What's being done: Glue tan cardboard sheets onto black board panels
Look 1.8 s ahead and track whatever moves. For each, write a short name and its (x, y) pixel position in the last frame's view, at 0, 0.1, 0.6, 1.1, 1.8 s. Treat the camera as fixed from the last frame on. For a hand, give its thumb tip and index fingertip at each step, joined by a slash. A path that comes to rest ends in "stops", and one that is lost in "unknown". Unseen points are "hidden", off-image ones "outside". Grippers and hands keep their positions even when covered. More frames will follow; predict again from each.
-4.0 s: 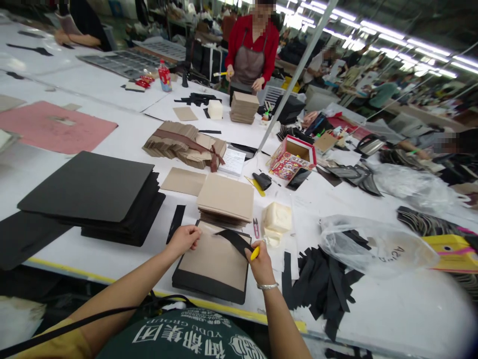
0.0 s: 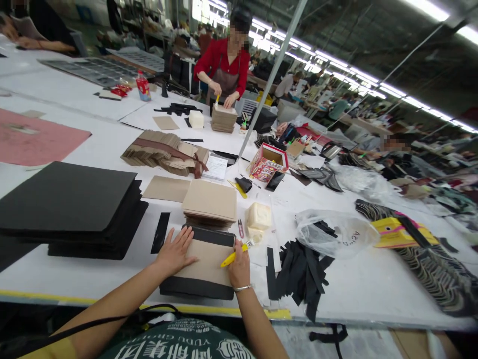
yellow-handled glue brush: (232, 256) (260, 262) (272, 238) (265, 230) (273, 236)
right hand: (234, 255)/(234, 246) (254, 255)/(255, 250) (266, 235)/(266, 238) (264, 230)/(269, 229) (260, 251)/(255, 246)

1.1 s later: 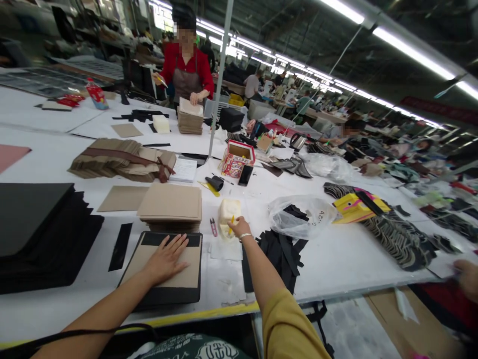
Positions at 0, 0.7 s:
right hand: (230, 223)/(236, 221) (221, 243)/(218, 239)

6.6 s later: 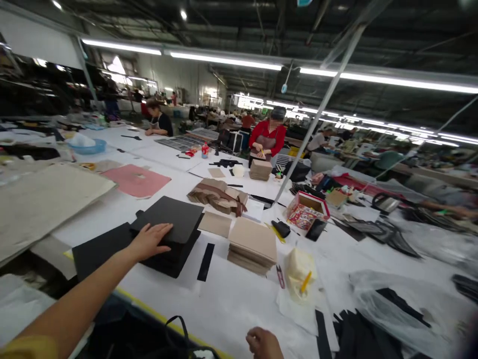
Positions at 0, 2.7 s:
black board panel: (169, 217) (243, 311)
left hand: (168, 245)/(172, 226) (223, 307)/(222, 304)
right hand: (246, 329)/(244, 339) outside

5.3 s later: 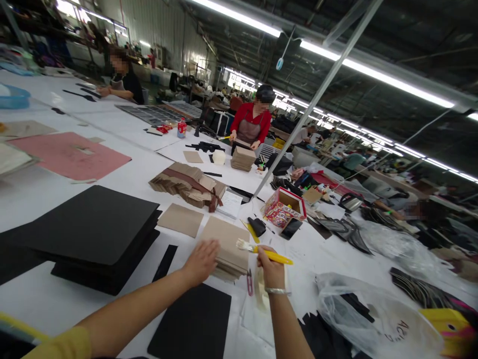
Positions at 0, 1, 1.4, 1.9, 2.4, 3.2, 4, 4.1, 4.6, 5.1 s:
yellow-handled glue brush: (267, 253) (259, 249) (256, 247) (243, 240) (215, 254) (255, 294) (234, 339) (231, 334) (229, 327) (229, 326)
tan cardboard sheet: (224, 242) (224, 242) (224, 242) (224, 242) (224, 242) (217, 255) (194, 324) (194, 319) (194, 314) (194, 314)
left hand: (214, 264)/(220, 248) (224, 282)/(231, 262) (226, 263)/(229, 254) (225, 264)/(227, 262) (228, 265)/(235, 257) (209, 286)/(208, 277) (169, 315)/(163, 325) (170, 310)/(163, 320) stops

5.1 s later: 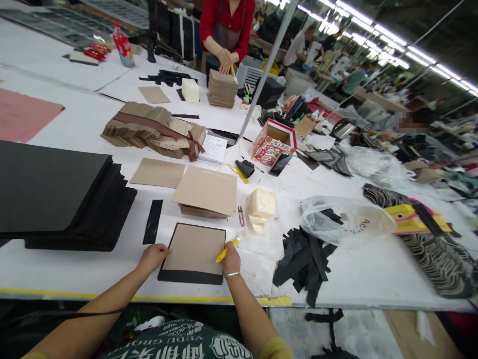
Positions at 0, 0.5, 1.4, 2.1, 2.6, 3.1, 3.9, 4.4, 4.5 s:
yellow-handled glue brush: (227, 250) (226, 248) (218, 248) (223, 261) (221, 262) (214, 268) (219, 269) (232, 260) (236, 261)
tan cardboard sheet: (195, 248) (196, 248) (197, 234) stops
black board panel: (41, 186) (41, 186) (41, 186) (41, 186) (28, 185) (64, 202) (183, 262) (188, 271) (188, 274)
left hand: (170, 249)/(166, 257) (169, 249)/(167, 254) (174, 254)/(183, 249) (64, 249)/(71, 239) outside outside (158, 267)/(153, 270) (164, 264)/(158, 265) (170, 263)/(172, 255)
right hand: (224, 249)/(224, 249) (224, 249)/(224, 246) (220, 250)/(217, 242) (219, 262)/(220, 252) (218, 263)/(220, 252) (204, 265)/(209, 257) (216, 268)/(218, 266) (223, 263)/(227, 256) unknown

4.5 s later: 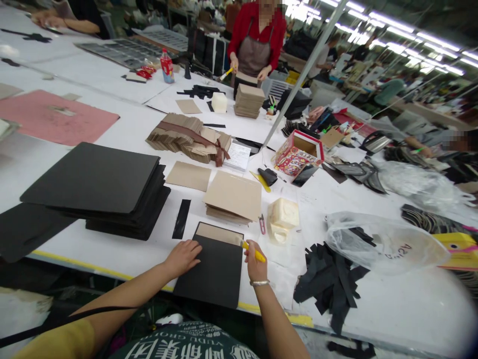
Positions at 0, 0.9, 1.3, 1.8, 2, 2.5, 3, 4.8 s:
yellow-handled glue brush: (259, 269) (292, 284) (307, 291) (315, 289) (325, 295) (342, 295) (308, 290) (274, 276)
bunch of black fabric strips: (329, 280) (329, 280) (329, 280) (329, 280) (335, 282) (339, 281) (309, 275) (309, 280)
left hand: (197, 260)/(198, 253) (202, 266)/(210, 254) stops

